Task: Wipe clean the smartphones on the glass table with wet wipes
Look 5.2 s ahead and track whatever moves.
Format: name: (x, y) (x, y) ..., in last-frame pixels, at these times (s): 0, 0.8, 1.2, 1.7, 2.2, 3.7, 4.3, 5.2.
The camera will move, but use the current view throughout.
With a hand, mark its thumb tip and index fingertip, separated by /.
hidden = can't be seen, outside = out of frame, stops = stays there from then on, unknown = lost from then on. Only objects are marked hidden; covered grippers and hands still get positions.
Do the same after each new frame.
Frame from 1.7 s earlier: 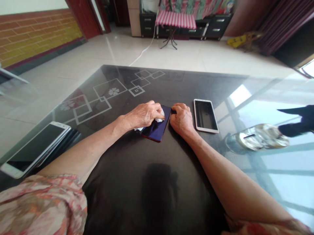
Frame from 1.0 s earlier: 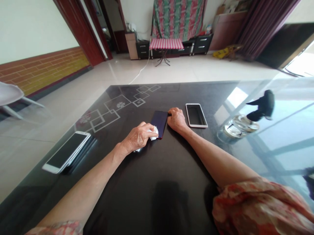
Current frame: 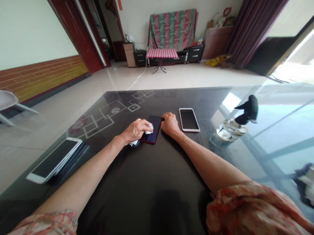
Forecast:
crumpled white wet wipe: (148, 129) (149, 122) (149, 122) (149, 123) (149, 122) (152, 118) (153, 122) (157, 119)
left hand: (142, 128)/(153, 132) (144, 122)/(154, 124) (144, 122)/(154, 124) (146, 122)/(155, 124) (147, 122)/(155, 124) (149, 117)/(156, 120) (150, 122)/(158, 125) (155, 118)/(162, 122)

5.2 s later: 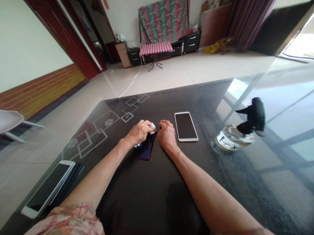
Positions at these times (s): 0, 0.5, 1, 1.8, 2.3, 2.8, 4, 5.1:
crumpled white wet wipe: (151, 129) (145, 145) (143, 143) (143, 130) (138, 141) (135, 151) (132, 157) (134, 157)
left hand: (148, 129)/(156, 132) (141, 145)/(151, 147) (139, 143)/(149, 144) (139, 128)/(148, 131) (135, 140)/(144, 141) (132, 151)/(141, 152) (128, 156)/(138, 160) (137, 158)/(138, 157)
right hand: (163, 128)/(158, 124) (162, 129)/(155, 126) (161, 130)/(154, 127) (160, 129)/(155, 128) (160, 129)/(154, 127) (161, 128)/(156, 126) (149, 159)/(150, 127) (149, 158)/(149, 128)

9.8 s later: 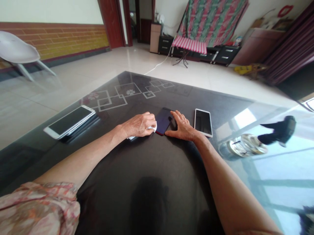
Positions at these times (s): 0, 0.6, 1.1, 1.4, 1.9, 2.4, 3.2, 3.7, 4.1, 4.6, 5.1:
dark blue smartphone with red edges: (163, 121) (164, 121) (162, 125) (160, 128) (154, 129) (162, 125) (161, 125) (162, 126) (163, 124) (163, 121) (163, 121)
crumpled white wet wipe: (153, 128) (150, 126) (144, 122) (148, 125) (139, 140) (147, 126) (152, 135) (156, 138) (151, 134) (156, 132) (157, 132)
left hand: (153, 128)/(152, 129) (151, 127)/(151, 128) (145, 122)/(145, 124) (149, 126)/(149, 128) (140, 141)/(141, 143) (146, 125)/(148, 127) (156, 135)/(157, 136) (158, 139)/(157, 139) (152, 135)/(152, 136) (158, 133)/(158, 134) (159, 132)/(159, 133)
right hand: (166, 133)/(170, 111) (173, 121)/(174, 107) (173, 127)/(175, 111) (172, 132)/(177, 117) (174, 134)/(167, 115) (174, 135)/(176, 117) (176, 141)/(174, 127) (178, 139)/(174, 129) (177, 138)/(172, 130) (179, 135)/(170, 135) (178, 133)/(170, 133)

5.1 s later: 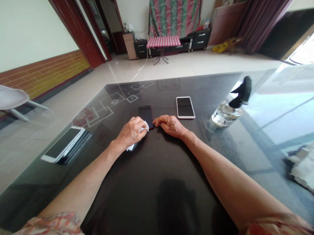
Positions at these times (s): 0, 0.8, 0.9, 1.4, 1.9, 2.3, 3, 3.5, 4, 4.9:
crumpled white wet wipe: (144, 129) (145, 130) (144, 131) (145, 130) (146, 130) (145, 130) (146, 131) (140, 131) (141, 130) (137, 128)
left hand: (145, 128)/(146, 129) (146, 128)/(148, 129) (145, 129)/(146, 129) (146, 128)/(146, 129) (147, 128)/(147, 129) (147, 128)/(148, 129) (148, 128)/(148, 128) (141, 129)/(142, 129) (143, 127)/(144, 128) (139, 126)/(140, 126)

